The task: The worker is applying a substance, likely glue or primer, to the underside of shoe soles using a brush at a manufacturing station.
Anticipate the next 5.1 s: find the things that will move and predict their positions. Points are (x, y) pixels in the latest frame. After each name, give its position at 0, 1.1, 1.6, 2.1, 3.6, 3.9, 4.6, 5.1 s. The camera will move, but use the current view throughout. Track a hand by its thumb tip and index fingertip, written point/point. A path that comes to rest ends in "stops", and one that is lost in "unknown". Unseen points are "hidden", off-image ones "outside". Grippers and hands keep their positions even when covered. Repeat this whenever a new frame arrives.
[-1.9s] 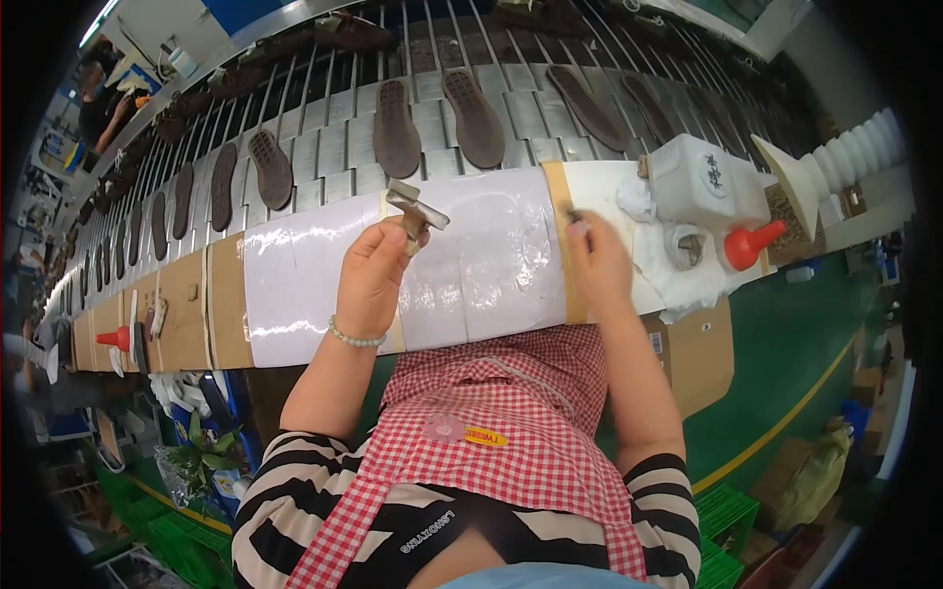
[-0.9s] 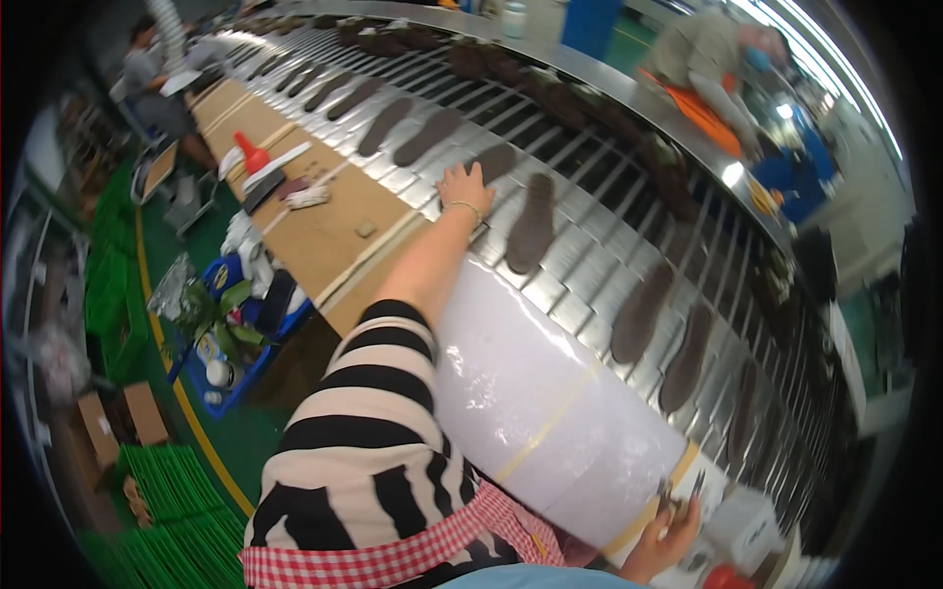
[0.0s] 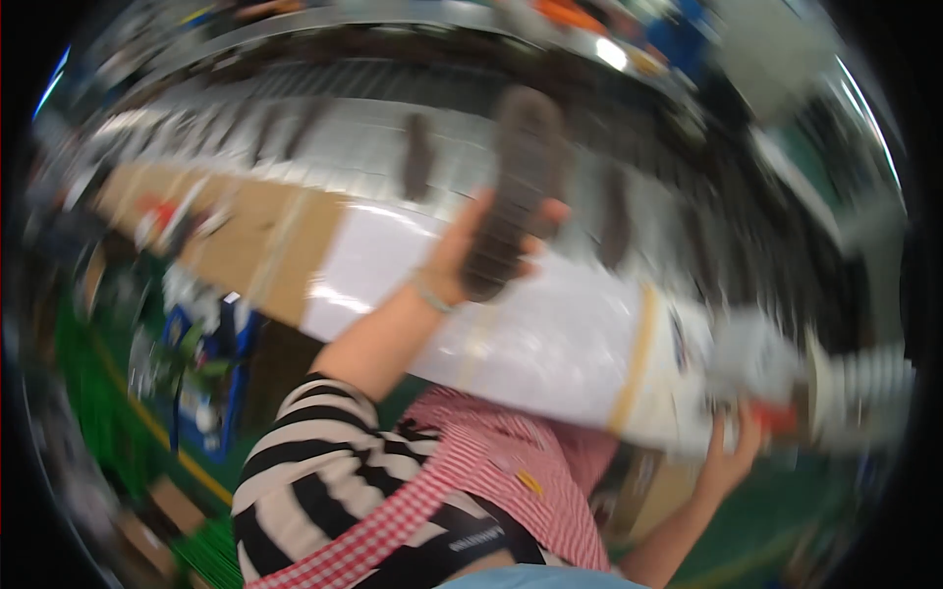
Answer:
small metal brush with taped handle: (726, 411) (727, 412) (633, 373) (582, 400) (569, 425) (586, 418) (569, 435) (622, 406)
brown shoe sole: (513, 194) (585, 354) (596, 379) (602, 370) (603, 348) (602, 351) (602, 357) (611, 368)
left hand: (479, 183)/(546, 194) (556, 331)/(591, 345) (558, 370)/(590, 388) (568, 361)/(598, 377) (575, 331)/(614, 339) (576, 335)/(615, 344) (573, 339)/(613, 353) (574, 355)/(614, 367)
right hand: (720, 420)/(740, 405) (719, 427)/(742, 408) (644, 398)/(655, 371) (593, 422)/(606, 395) (568, 446)/(599, 419) (578, 441)/(611, 417) (572, 451)/(603, 426) (612, 428)/(641, 408)

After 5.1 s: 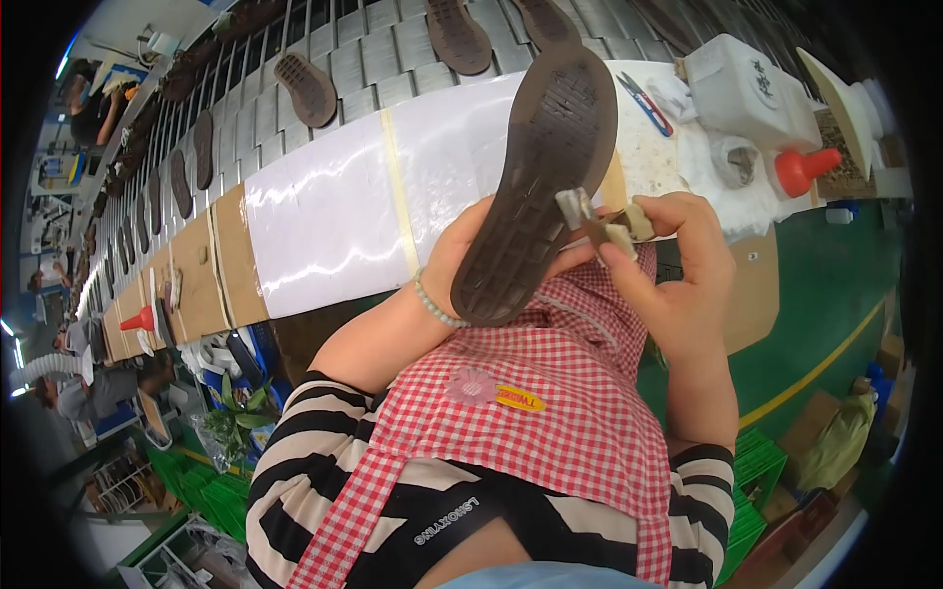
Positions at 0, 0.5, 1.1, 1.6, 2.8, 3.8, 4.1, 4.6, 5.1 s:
small metal brush with taped handle: (601, 225) (642, 193) (760, 172) (764, 183) (502, 289) (556, 266) (568, 253) (584, 242) (617, 201)
brown shoe sole: (538, 187) (560, 192) (451, 110) (422, 223) (527, 183) (516, 202) (518, 187) (546, 190) (553, 192)
left hand: (504, 187)/(566, 175) (508, 194)/(574, 198) (390, 109)/(435, 73) (377, 174)/(461, 178) (520, 148)/(578, 145) (517, 152)/(583, 149) (507, 135)/(569, 124) (543, 160)/(584, 142) (563, 178)/(591, 157)
right hand: (604, 260)/(630, 218) (656, 214)/(679, 173) (765, 182)/(781, 161) (774, 202)/(789, 184) (547, 296)/(522, 268) (583, 296)/(588, 245) (578, 284)/(597, 239) (602, 264)/(624, 223) (636, 223)/(664, 181)

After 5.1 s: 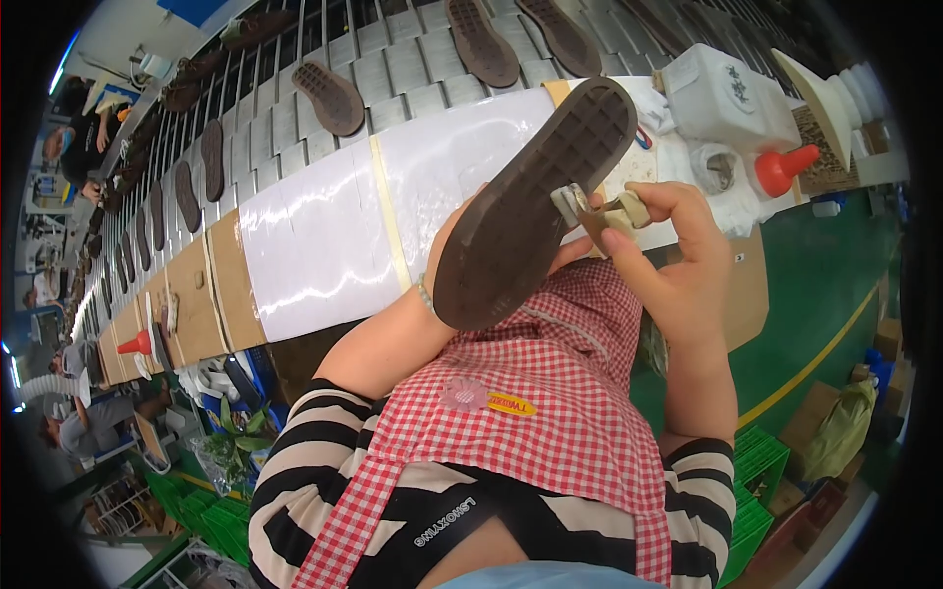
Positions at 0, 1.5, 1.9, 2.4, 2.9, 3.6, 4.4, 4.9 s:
small metal brush with taped handle: (597, 212) (784, 221) (767, 191) (744, 194) (566, 194) (508, 282) (498, 309) (546, 294)
brown shoe sole: (530, 205) (299, 118) stops
brown shoe sole: (212, 159) (206, 93) (353, 107) (447, 174) (519, 222) (525, 223) (517, 222) (500, 206)
left hand: (544, 193)/(571, 172) (194, 146)/(211, 124) (286, 195)/(380, 126) (395, 166)/(471, 149) (483, 217)/(536, 209) (494, 214)/(544, 211) (504, 215)/(550, 210) (488, 188)/(547, 176)
right hand: (616, 232)/(641, 190) (783, 236)/(805, 209) (769, 201)/(785, 184) (756, 211)/(773, 192) (610, 222)/(597, 174) (552, 292)/(532, 258) (539, 328)/(515, 311) (563, 320)/(579, 268)

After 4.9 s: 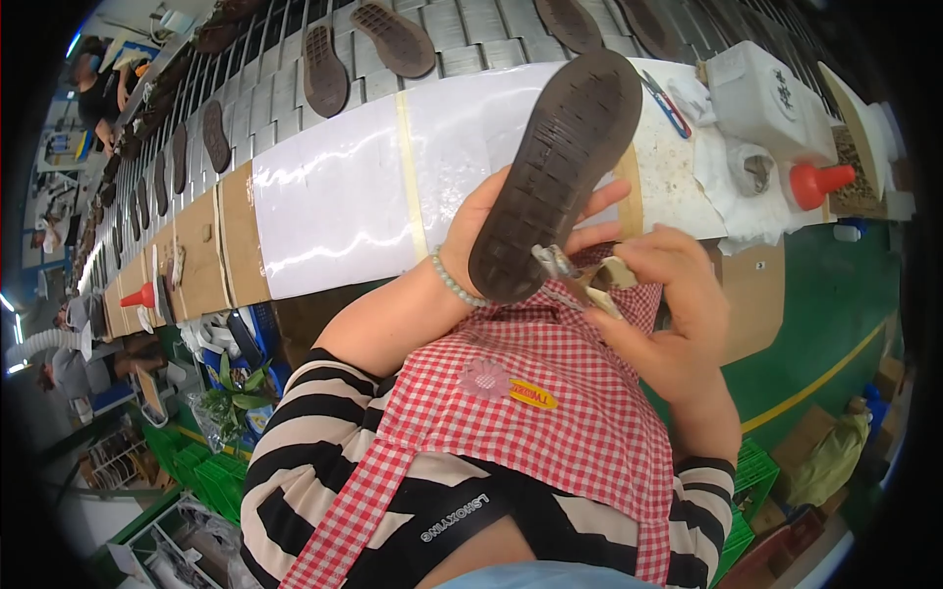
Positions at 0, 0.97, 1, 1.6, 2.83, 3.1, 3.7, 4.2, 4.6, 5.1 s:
small metal brush with taped handle: (581, 277) (627, 216) (634, 210) (774, 171) (557, 223) (518, 269) (522, 282) (561, 269) (560, 265) (608, 235)
brown shoe sole: (556, 175) (574, 187) (574, 187) (561, 155) (552, 173) (553, 176) (560, 183) (564, 198) (550, 163) (555, 168)
left hand: (527, 155)/(592, 150) (536, 179)/(594, 175) (536, 180)/(595, 176) (503, 155)/(582, 139) (529, 151)/(582, 142) (552, 161)/(591, 145) (558, 180)/(590, 165) (582, 221)/(608, 180) (534, 143)/(589, 136) (597, 214)/(612, 166)
right hand: (594, 307)/(621, 255) (647, 240)/(677, 201) (647, 238)/(677, 200) (773, 189)/(800, 167) (596, 247)/(600, 205) (560, 283)/(544, 254) (560, 304)/(542, 280) (601, 304)/(583, 280) (574, 296)/(598, 247) (622, 263)/(652, 224)

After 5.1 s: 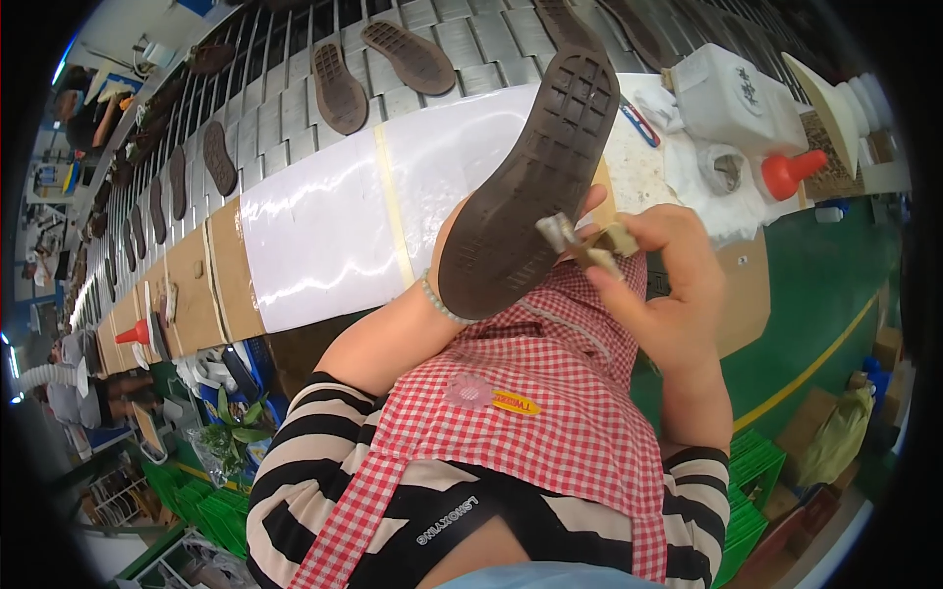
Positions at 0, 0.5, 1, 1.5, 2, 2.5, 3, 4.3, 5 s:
small metal brush with taped handle: (585, 243) (601, 207) (618, 155) (570, 192) (499, 238) (584, 242) (779, 202) (630, 176) (524, 253)
brown shoe sole: (530, 186) (540, 193) (529, 201) (368, 164) (310, 150) (293, 108) stops
brown shoe sole: (220, 158) (220, 158) (220, 158) (220, 158) (220, 158) (227, 140) (225, 118) (492, 204) (514, 201)
left hand: (574, 225)/(585, 178) (568, 221)/(596, 189) (486, 177)/(552, 180) (354, 157)/(383, 123) (271, 151)/(297, 127) (258, 153)/(235, 162) (209, 144)/(248, 89) (486, 204)/(535, 197) (495, 201)/(545, 200)
right hand: (601, 269)/(625, 228) (609, 242)/(637, 191) (630, 190)/(662, 140) (592, 217)/(612, 168) (516, 247)/(519, 215) (598, 260)/(608, 222) (783, 217)/(801, 192) (661, 209)/(660, 150) (567, 268)/(542, 231)

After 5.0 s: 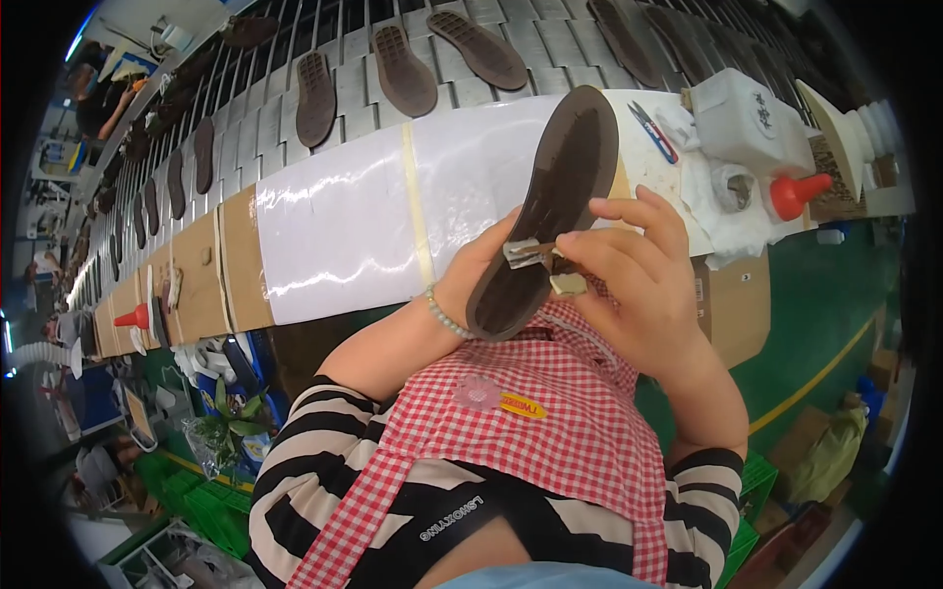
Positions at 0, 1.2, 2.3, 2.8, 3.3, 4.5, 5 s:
small metal brush with taped handle: (547, 262) (553, 298) (618, 243) (667, 196) (750, 199) (520, 269) (505, 284)
brown shoe sole: (548, 211) (520, 201) (557, 221) (569, 236) (469, 154) (493, 224) (500, 231)
left hand: (518, 207)/(568, 210) (515, 183)/(574, 174) (529, 214)/(587, 207) (520, 218)/(582, 229) (395, 137)/(445, 108) (497, 177)/(550, 168) (507, 178)/(558, 176)
right hand: (587, 279)/(568, 241) (566, 331)/(590, 286) (628, 270)/(657, 231) (679, 221)/(702, 182) (755, 206)/(771, 189) (564, 284)/(547, 249) (542, 310)/(519, 276)

